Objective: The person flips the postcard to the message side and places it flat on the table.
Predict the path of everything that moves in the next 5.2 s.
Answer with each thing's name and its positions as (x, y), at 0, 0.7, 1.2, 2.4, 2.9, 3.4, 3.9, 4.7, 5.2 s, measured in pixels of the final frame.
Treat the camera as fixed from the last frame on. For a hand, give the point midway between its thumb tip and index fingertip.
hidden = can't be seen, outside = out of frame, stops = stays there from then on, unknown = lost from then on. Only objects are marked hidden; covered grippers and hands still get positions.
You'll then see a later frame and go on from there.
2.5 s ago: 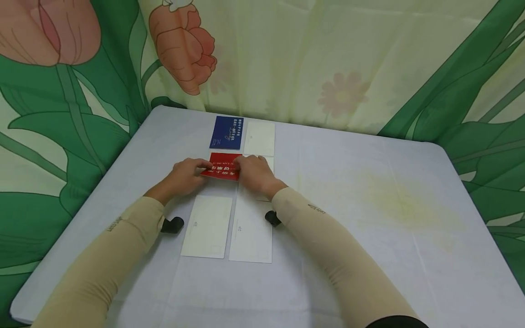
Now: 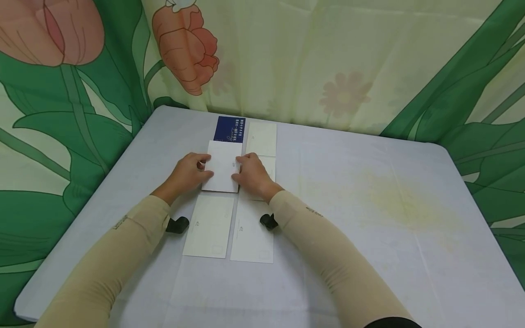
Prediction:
left hand: (212, 165) (213, 170) (213, 171) (216, 170) (213, 143) (222, 133) (225, 138) (223, 135) (217, 128)
right hand: (237, 167) (237, 173) (237, 175) (233, 171) (244, 140) (239, 134) (238, 139) (239, 138) (242, 128)

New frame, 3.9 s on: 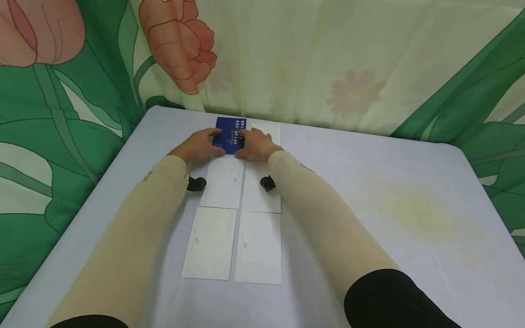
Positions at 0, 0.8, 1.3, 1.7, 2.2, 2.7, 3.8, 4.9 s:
blue postcard with white back: (230, 136) (230, 131) (224, 132) (223, 126) (227, 121) (230, 124) (231, 136) (232, 137)
left hand: (224, 140) (222, 138) (216, 131) (210, 123) (214, 118) (218, 121) (222, 135) (224, 137)
right hand: (238, 142) (239, 141) (243, 131) (244, 122) (246, 120) (245, 125) (244, 141) (243, 142)

